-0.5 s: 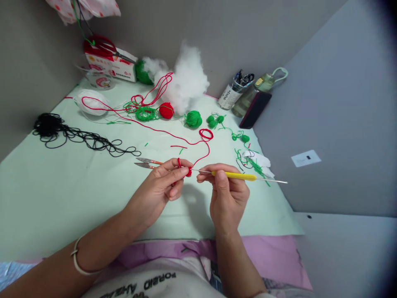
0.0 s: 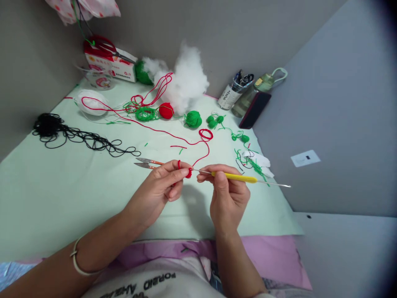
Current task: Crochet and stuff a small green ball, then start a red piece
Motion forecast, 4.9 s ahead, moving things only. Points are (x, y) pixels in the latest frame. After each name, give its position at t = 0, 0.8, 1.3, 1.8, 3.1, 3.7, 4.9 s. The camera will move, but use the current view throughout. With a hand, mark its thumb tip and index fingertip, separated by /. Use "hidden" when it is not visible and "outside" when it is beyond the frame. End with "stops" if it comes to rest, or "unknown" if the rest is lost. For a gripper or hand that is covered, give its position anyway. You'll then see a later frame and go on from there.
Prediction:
yellow-handled crochet hook: (237, 177) (236, 183) (222, 183) (230, 180) (235, 198) (230, 200) (244, 182)
small red crochet piece with trailing yarn: (189, 173) (193, 175) (194, 178) (206, 178) (205, 180) (200, 182) (196, 179)
left hand: (191, 169)/(191, 172) (196, 173)/(192, 172) (197, 177)/(195, 155) (161, 151)/(157, 145) (203, 180)/(199, 160) (203, 177)/(200, 163) (195, 174)/(196, 155)
right hand: (217, 172)/(210, 170) (214, 173)/(206, 171) (194, 177)/(197, 174) (207, 176)/(213, 175) (208, 180)/(213, 182) (205, 180)/(209, 181) (222, 178)/(212, 177)

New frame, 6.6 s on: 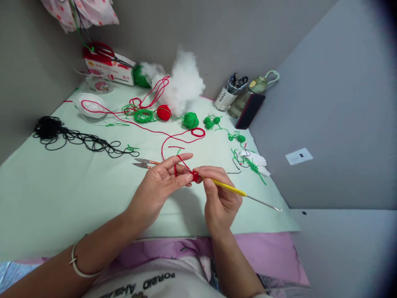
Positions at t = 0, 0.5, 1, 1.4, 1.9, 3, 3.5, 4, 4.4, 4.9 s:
yellow-handled crochet hook: (228, 188) (207, 211) (232, 175) (239, 178) (230, 173) (230, 209) (220, 226) (218, 211) (239, 189) (229, 180)
small red crochet piece with trailing yarn: (196, 176) (192, 176) (191, 175) (188, 171) (193, 177) (194, 174) (192, 178) (193, 176) (188, 175) (191, 178)
right hand: (206, 178)/(198, 176) (197, 182)/(188, 175) (216, 173)/(207, 172) (217, 173)/(208, 172) (214, 172)/(206, 172) (207, 187)/(201, 182) (196, 192)/(194, 185) (197, 187)/(190, 178) (218, 180)/(210, 176) (209, 176)/(203, 173)

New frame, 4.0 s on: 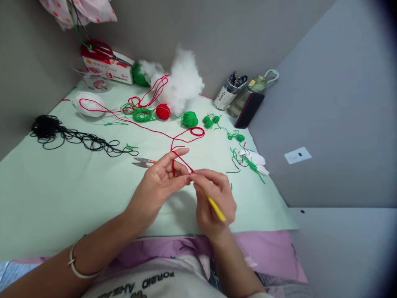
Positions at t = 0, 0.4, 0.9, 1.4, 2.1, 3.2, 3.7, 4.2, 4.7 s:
yellow-handled crochet hook: (216, 209) (238, 187) (228, 178) (221, 177) (209, 180) (221, 184) (223, 180) (222, 198) (230, 181)
small red crochet piece with trailing yarn: (192, 175) (187, 174) (190, 177) (192, 177) (185, 180) (192, 176) stops
left hand: (194, 174)/(190, 151) (188, 170)/(190, 153) (195, 173)/(193, 156) (196, 183)/(194, 162) (178, 174)/(184, 159) (191, 174)/(187, 151) (191, 174)/(186, 151) (191, 172)/(191, 158) (193, 174)/(191, 154)
right hand: (196, 186)/(189, 177) (217, 178)/(209, 175) (208, 175)/(202, 172) (194, 176)/(196, 172) (182, 182)/(188, 180) (195, 176)/(195, 172) (204, 173)/(198, 173) (198, 183)/(192, 175) (208, 178)/(199, 175)

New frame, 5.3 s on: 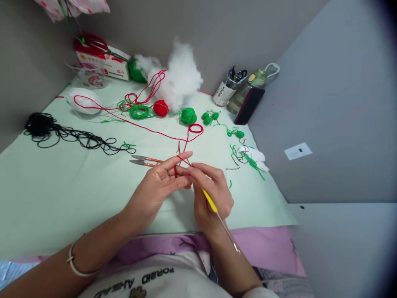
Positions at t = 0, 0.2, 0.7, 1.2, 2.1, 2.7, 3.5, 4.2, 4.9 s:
yellow-handled crochet hook: (211, 202) (225, 188) (210, 201) (232, 168) (223, 200) (218, 215) (225, 182) (225, 182) (229, 183)
left hand: (195, 176)/(194, 152) (194, 175)/(191, 151) (194, 174)/(190, 152) (190, 174)/(190, 154) (190, 175)/(189, 154) (192, 174)/(188, 152) (191, 174)/(193, 161) (190, 170)/(190, 151) (193, 176)/(194, 157)
right hand: (196, 177)/(189, 170) (201, 174)/(196, 169) (197, 176)/(191, 170) (217, 167)/(209, 169) (202, 185)/(193, 179) (195, 188)/(190, 181) (204, 173)/(198, 172) (203, 174)/(195, 171) (205, 174)/(199, 171)

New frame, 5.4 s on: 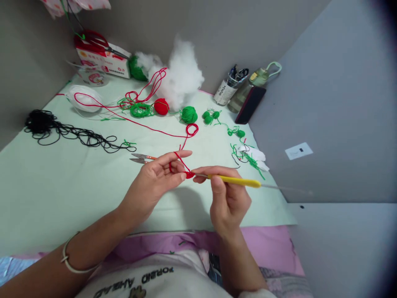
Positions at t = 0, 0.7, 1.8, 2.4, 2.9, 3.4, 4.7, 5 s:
yellow-handled crochet hook: (236, 180) (230, 175) (230, 164) (224, 206) (232, 182) (237, 182) (232, 175) (241, 171)
left hand: (190, 173)/(191, 154) (192, 172)/(193, 152) (195, 176)/(195, 155) (193, 178)/(191, 154) (195, 172)/(197, 157) stops
right hand: (213, 177)/(203, 172) (211, 170)/(201, 168) (218, 164)/(210, 169) (199, 188)/(190, 181) (213, 174)/(204, 174) (212, 175)/(206, 172) (213, 170)/(206, 169) (221, 172)/(212, 172)

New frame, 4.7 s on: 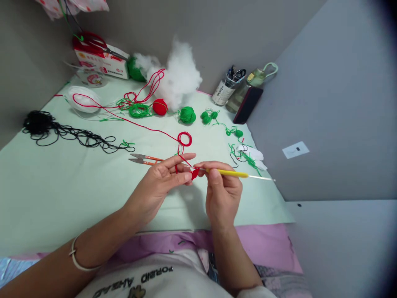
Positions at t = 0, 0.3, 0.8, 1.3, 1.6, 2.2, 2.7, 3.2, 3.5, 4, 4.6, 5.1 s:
yellow-handled crochet hook: (230, 173) (237, 169) (240, 178) (209, 205) (228, 188) (232, 177) (240, 174) (235, 170) (234, 194) (232, 180) (235, 177) (235, 174)
right hand: (211, 168)/(203, 168) (219, 170)/(209, 171) (216, 174)/(206, 171) (198, 180)/(190, 174) (206, 174)/(199, 170) (212, 171)/(205, 169) (219, 171)/(211, 169) (220, 168)/(211, 170) (207, 182)/(198, 176) (211, 173)/(203, 172) (217, 173)/(210, 171) (218, 170)/(209, 169)

